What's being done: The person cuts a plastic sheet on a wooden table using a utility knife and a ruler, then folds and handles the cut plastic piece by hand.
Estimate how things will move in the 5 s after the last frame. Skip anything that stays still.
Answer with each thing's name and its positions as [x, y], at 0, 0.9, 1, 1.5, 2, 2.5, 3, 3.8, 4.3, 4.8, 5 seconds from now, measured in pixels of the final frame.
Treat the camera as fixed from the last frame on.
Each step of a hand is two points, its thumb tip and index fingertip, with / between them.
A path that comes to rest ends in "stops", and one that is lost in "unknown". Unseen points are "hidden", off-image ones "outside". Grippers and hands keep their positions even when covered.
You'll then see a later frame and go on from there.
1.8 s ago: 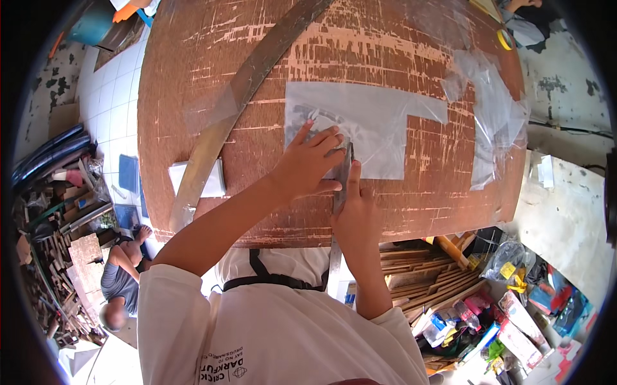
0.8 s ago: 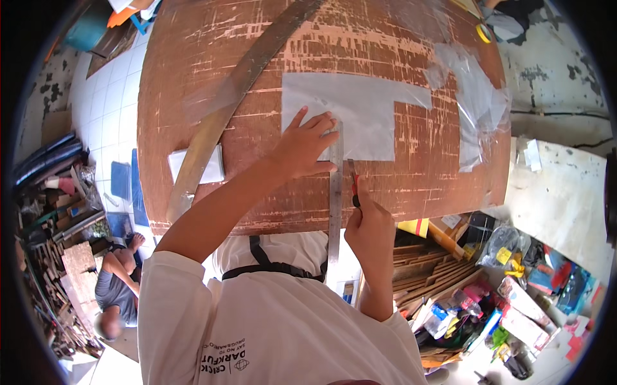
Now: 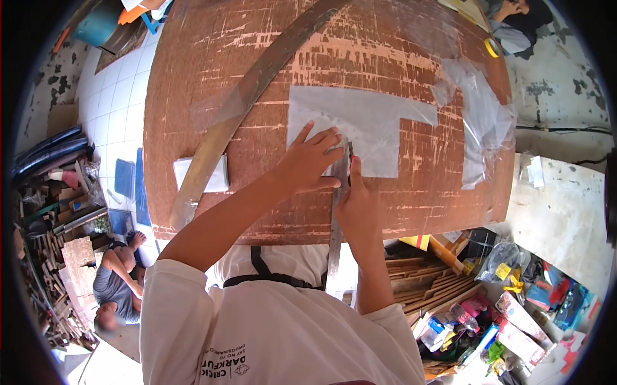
steel ruler: [336, 218] [337, 215] [339, 213] [338, 220] [335, 216] [413, 212] [457, 186] [451, 141] [448, 143] [449, 142] [445, 137]
red utility knife: [351, 164] [349, 201] [350, 201] [382, 228] [344, 257] [420, 259] [471, 206] [463, 143] [460, 143] [461, 143] [456, 143]
left hand: [335, 184]/[339, 152] [334, 184]/[339, 150] [335, 183]/[339, 149] [336, 183]/[340, 151] [333, 183]/[340, 146] [338, 179]/[353, 138] [333, 175]/[341, 148] [435, 357]/[456, 336] outside outside outside
right hand: [345, 196]/[358, 158] [343, 235]/[355, 198] [348, 234]/[357, 197] [363, 234]/[370, 232] [332, 255]/[338, 253] [406, 255]/[405, 255] [457, 208]/[457, 206] [455, 146]/[457, 142] stops

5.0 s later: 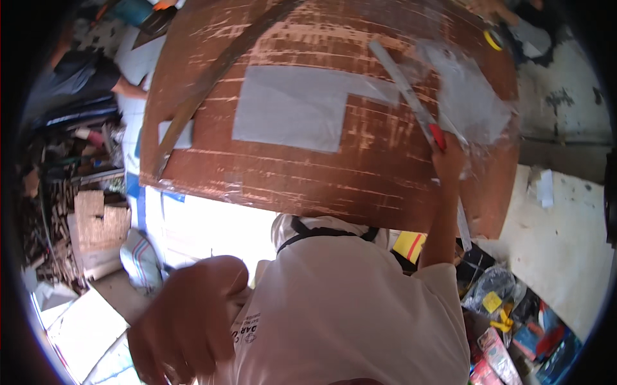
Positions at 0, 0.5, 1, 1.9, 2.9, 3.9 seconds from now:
red utility knife: [437, 136] [450, 132] [449, 141] stops
left hand: [166, 371]/[174, 349] [205, 118]/[214, 132] [241, 117]/[246, 123] [170, 205]/[176, 202] [258, 147]/[253, 121] [258, 147]/[255, 129]
right hand: [435, 143]/[442, 135] [448, 146]/[454, 133] [378, 151]/[379, 132] [242, 232]/[221, 217] [334, 161]/[340, 144] [341, 161]/[345, 147]

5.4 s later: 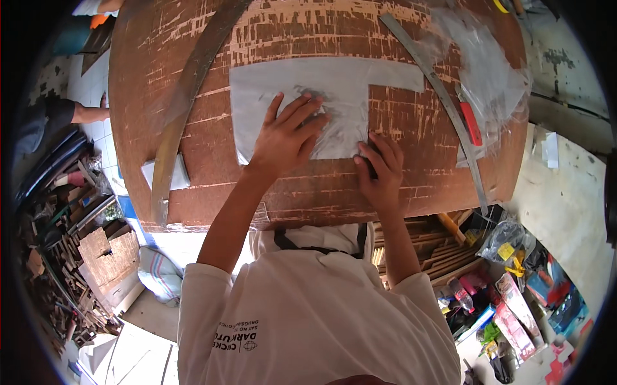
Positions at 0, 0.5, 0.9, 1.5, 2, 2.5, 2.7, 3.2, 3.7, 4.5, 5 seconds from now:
left hand: [312, 132]/[324, 120] [318, 137]/[323, 120] [314, 138]/[318, 121] [318, 136]/[323, 118] [284, 126]/[291, 104] [286, 131]/[285, 105] [295, 135]/[294, 109] [333, 157]/[331, 129] [318, 152]/[325, 128] unknown
right hand: [360, 158]/[362, 146] [367, 156]/[366, 150] [309, 152]/[318, 118] [329, 142]/[342, 111] unknown

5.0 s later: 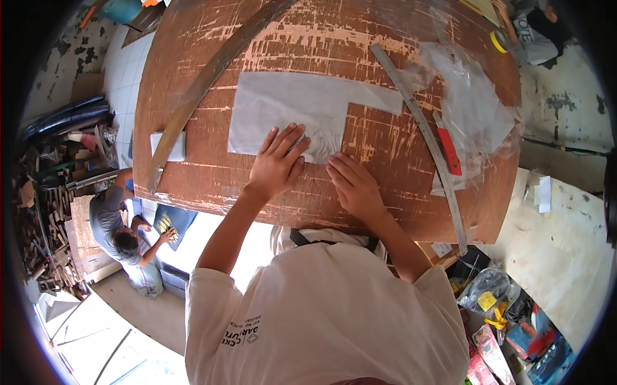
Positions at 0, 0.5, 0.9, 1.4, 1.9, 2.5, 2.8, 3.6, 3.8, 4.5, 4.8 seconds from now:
right hand: [334, 181]/[330, 167] [333, 169]/[334, 162] [334, 167]/[334, 161] [342, 145]/[341, 138] [334, 83]/[337, 69] [333, 85]/[336, 73] [336, 86]/[337, 73] [325, 162]/[321, 149] [325, 159]/[321, 149] stops

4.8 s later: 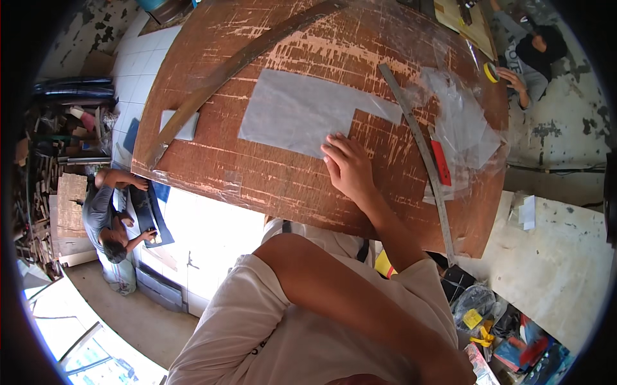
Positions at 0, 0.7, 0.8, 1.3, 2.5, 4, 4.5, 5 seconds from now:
red utility knife: [441, 161] [441, 161] [441, 161] [441, 161] [441, 161] [437, 155] [464, 144] [464, 148]
left hand: outside [343, 375]/[361, 352] [314, 371]/[330, 345] [279, 364]/[290, 333] [347, 345]/[399, 379] [311, 152]/[319, 145] stops
right hand: [327, 158]/[325, 148] [328, 156]/[326, 147] [324, 157]/[322, 148] [324, 158]/[322, 151] [331, 157]/[325, 148] [434, 160]/[442, 149] [461, 150]/[468, 142] [427, 173]/[431, 155]

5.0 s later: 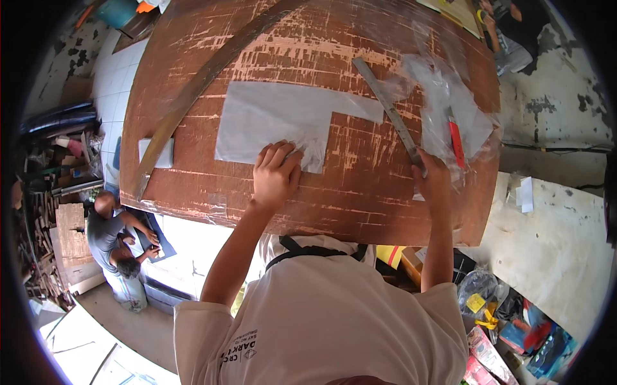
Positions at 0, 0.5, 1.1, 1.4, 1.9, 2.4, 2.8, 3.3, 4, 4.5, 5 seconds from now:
steel ruler: [412, 149] [424, 125] [388, 143] [383, 149] [359, 154] [346, 160] [342, 158] [346, 158] [346, 158] [353, 157] [359, 156]
left hand: [295, 161]/[300, 153] [299, 166]/[302, 154] [299, 170]/[305, 160] [299, 171]/[304, 159] [300, 176]/[300, 161] [299, 190]/[300, 172] [300, 192]/[299, 175] [298, 190]/[297, 174] [297, 189]/[296, 173] [295, 185]/[297, 169] [289, 175]/[295, 164]
right hand: [416, 168]/[419, 149] [436, 160]/[435, 137] [400, 162]/[398, 145] [396, 168]/[394, 150] [381, 170]/[374, 153] [374, 174]/[364, 159] [375, 173]/[364, 159] [375, 174]/[364, 160] [370, 170]/[358, 156] [326, 185]/[320, 175] [317, 176]/[320, 172]

